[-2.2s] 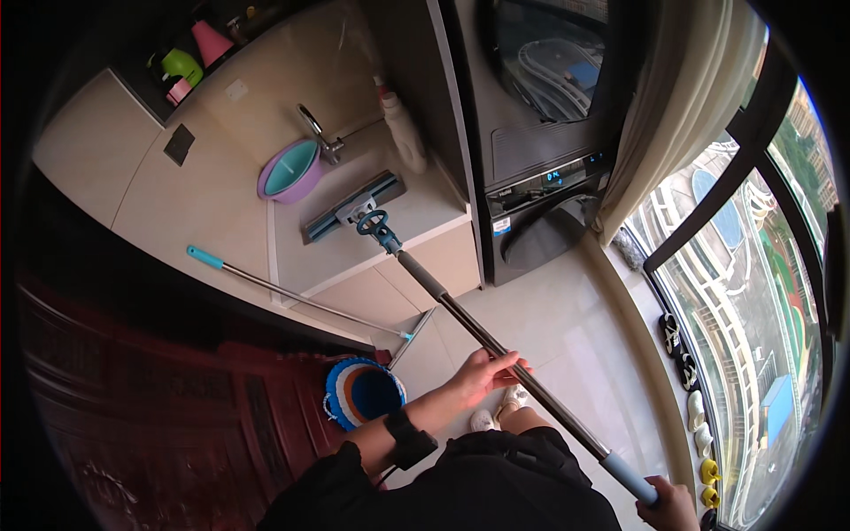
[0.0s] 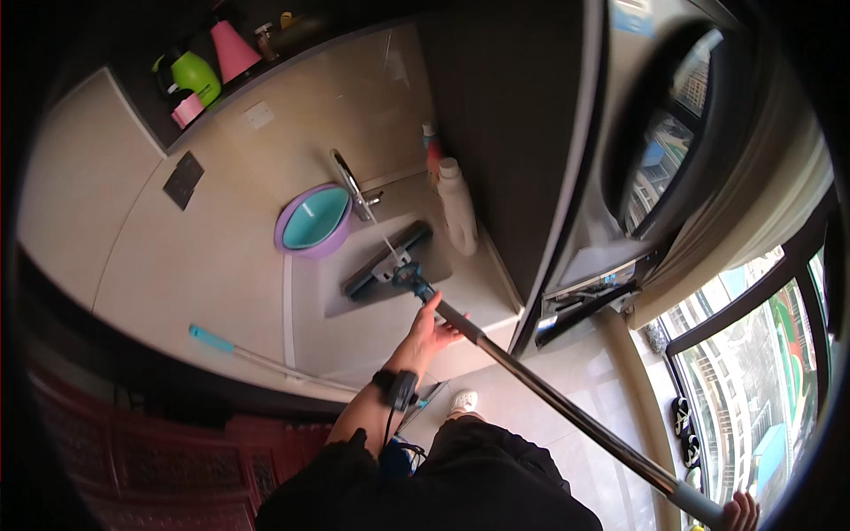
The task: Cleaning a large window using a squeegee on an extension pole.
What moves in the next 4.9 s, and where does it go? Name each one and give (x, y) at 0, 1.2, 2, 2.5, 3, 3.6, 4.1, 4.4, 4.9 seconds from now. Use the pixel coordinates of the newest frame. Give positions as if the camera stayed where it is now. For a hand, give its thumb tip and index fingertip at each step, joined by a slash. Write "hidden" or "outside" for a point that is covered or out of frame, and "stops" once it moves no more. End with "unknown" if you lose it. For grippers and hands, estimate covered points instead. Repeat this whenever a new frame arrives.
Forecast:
long-handled sponge squeegee mop: (481, 340) (486, 411) (477, 401) (484, 405) (464, 423) (458, 421) (471, 419) (466, 415) (462, 410)
left hand: (440, 290)/(441, 303) (465, 332)/(456, 344) (455, 329)/(446, 339) (464, 331)/(455, 342) (438, 358)/(436, 359) (438, 364)/(434, 362) (458, 351)/(456, 360) (446, 347)/(443, 354) (445, 345)/(442, 348)
right hand: (724, 510)/(725, 511) outside outside outside outside outside outside outside outside

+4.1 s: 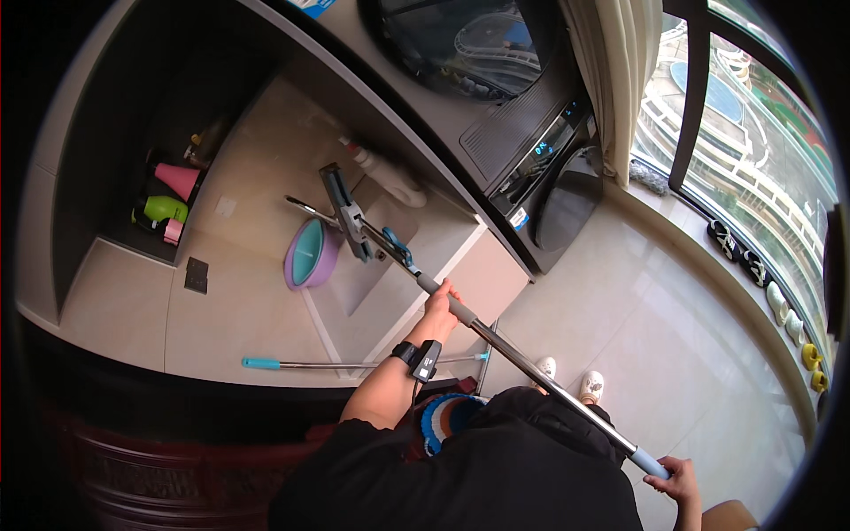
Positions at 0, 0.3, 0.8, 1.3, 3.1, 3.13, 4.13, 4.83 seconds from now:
long-handled sponge squeegee mop: (475, 324) (471, 323) (465, 320) (469, 330) (436, 278) (435, 278) stops
left hand: (447, 278)/(449, 286) (442, 283)/(443, 289) (436, 280)/(436, 284) (444, 301)/(442, 300) (428, 260)/(429, 261) (428, 261)/(429, 261) (363, 235)/(365, 241) (348, 273)/(357, 272)
right hand: (647, 480)/(656, 469) (646, 473)/(653, 465) (645, 469)/(654, 452) (650, 468)/(655, 453) (619, 446)/(632, 437) (623, 442)/(637, 433) (632, 476)/(638, 476) (680, 470)/(688, 476)

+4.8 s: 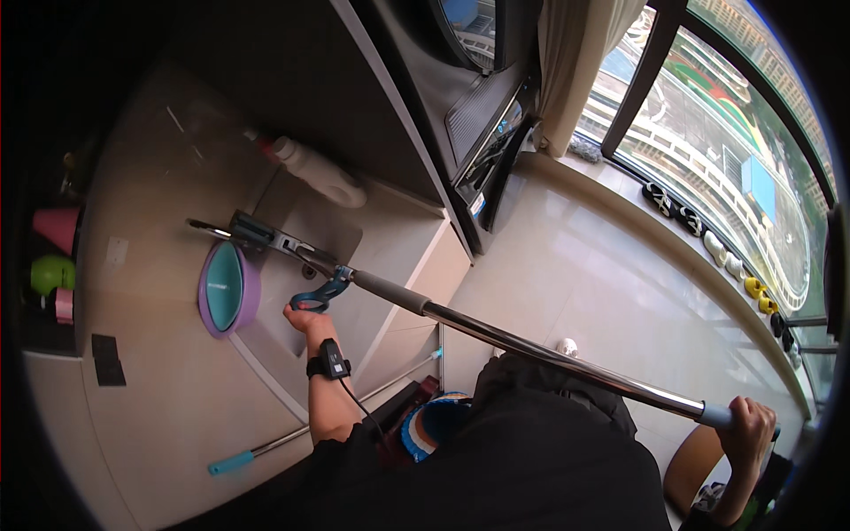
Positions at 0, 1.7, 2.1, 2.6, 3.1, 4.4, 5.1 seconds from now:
long-handled sponge squeegee mop: (429, 308) (446, 342) (434, 350) (481, 345) (537, 380) (776, 215) (797, 117)
left hand: (284, 305)/(295, 301) (295, 336)/(307, 330) (297, 304)/(316, 297) (373, 292)/(386, 308) (394, 343)/(411, 362) (799, 319)/(807, 289) (796, 202)/(798, 183)
right hand: (725, 414)/(736, 416) (774, 390)/(782, 395) unknown

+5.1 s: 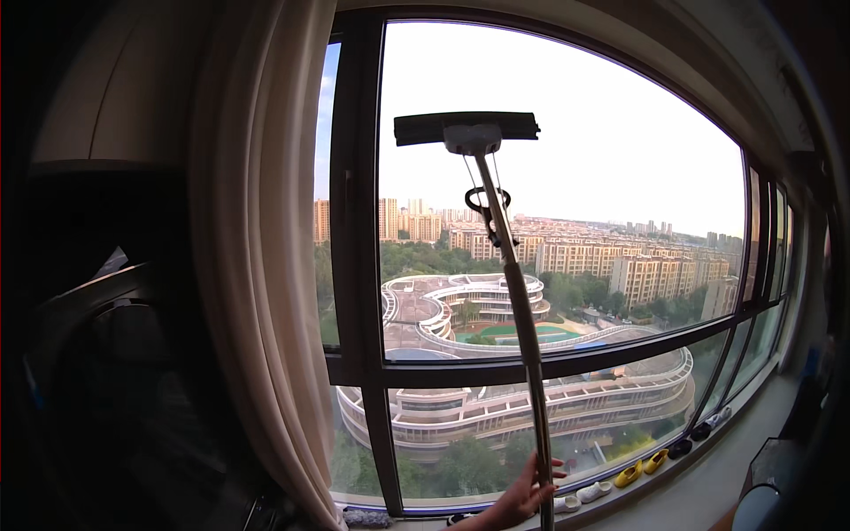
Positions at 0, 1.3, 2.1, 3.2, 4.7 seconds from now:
long-handled sponge squeegee mop: (533, 365) (498, 148) (623, 138) (528, 494) (564, 383)
left hand: (555, 484)/(553, 456) (438, 233)/(442, 247) (670, 244)/(639, 245) outside (608, 449)/(603, 447)
right hand: outside (549, 486)/(530, 497) (712, 460)/(682, 484) outside outside

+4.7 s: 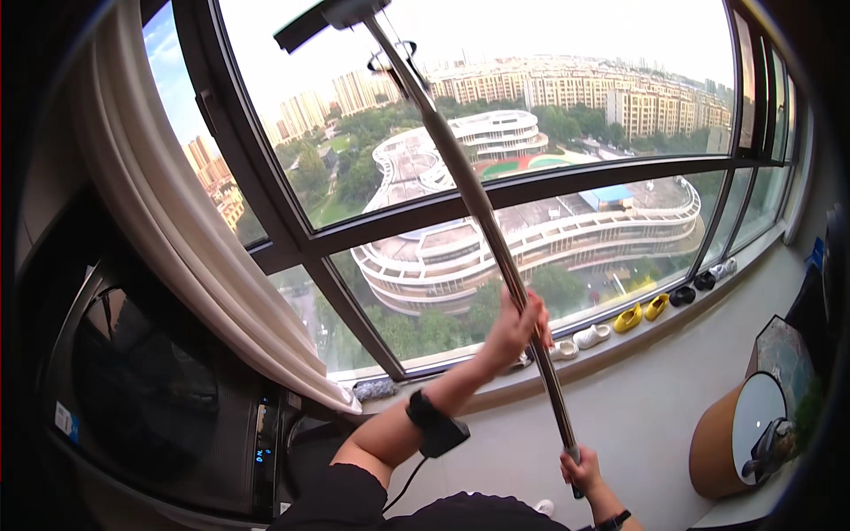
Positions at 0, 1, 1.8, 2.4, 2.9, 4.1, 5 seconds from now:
long-handled sponge squeegee mop: (485, 216) (593, 156) (585, 23) (653, 256) (673, 253) (711, 170) (725, 207)
left hand: (538, 304)/(534, 300) (636, 231)/(628, 222) (641, 141)/(608, 110) (691, 265)/(687, 259) (709, 263)/(703, 258) (745, 184)/(741, 181) (754, 211)/(752, 206)
right hand: (561, 456)/(565, 461) (619, 390)/(614, 394) (643, 263)/(636, 275) (697, 395)/(697, 404) (695, 393)/(693, 404) (743, 315)/(740, 325) (736, 337)/(732, 342)

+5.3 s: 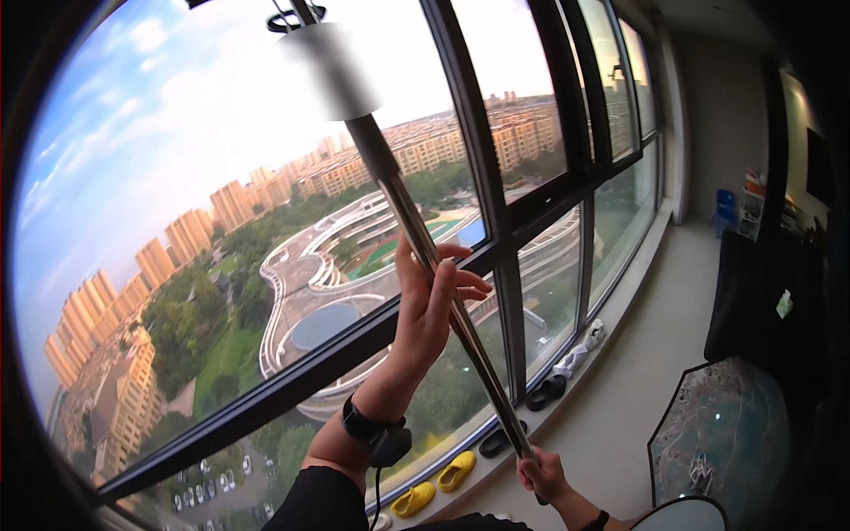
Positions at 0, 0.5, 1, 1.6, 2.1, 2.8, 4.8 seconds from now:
long-handled sponge squeegee mop: (390, 182) (392, 138) (526, 346) (565, 409) (595, 440) (633, 354) (668, 196)
left hand: (442, 263)/(430, 230) (463, 243)/(435, 212) (548, 297)/(533, 283) (587, 388)/(580, 390) (623, 405)/(619, 407) (685, 320)/(677, 328) (676, 179)/(674, 180)
right hand: (523, 460)/(520, 468) (561, 392)/(558, 402) (652, 467)/(657, 467) (697, 492)/(692, 489) (700, 511)/(702, 509) (667, 489)/(669, 485) (714, 276)/(714, 281)

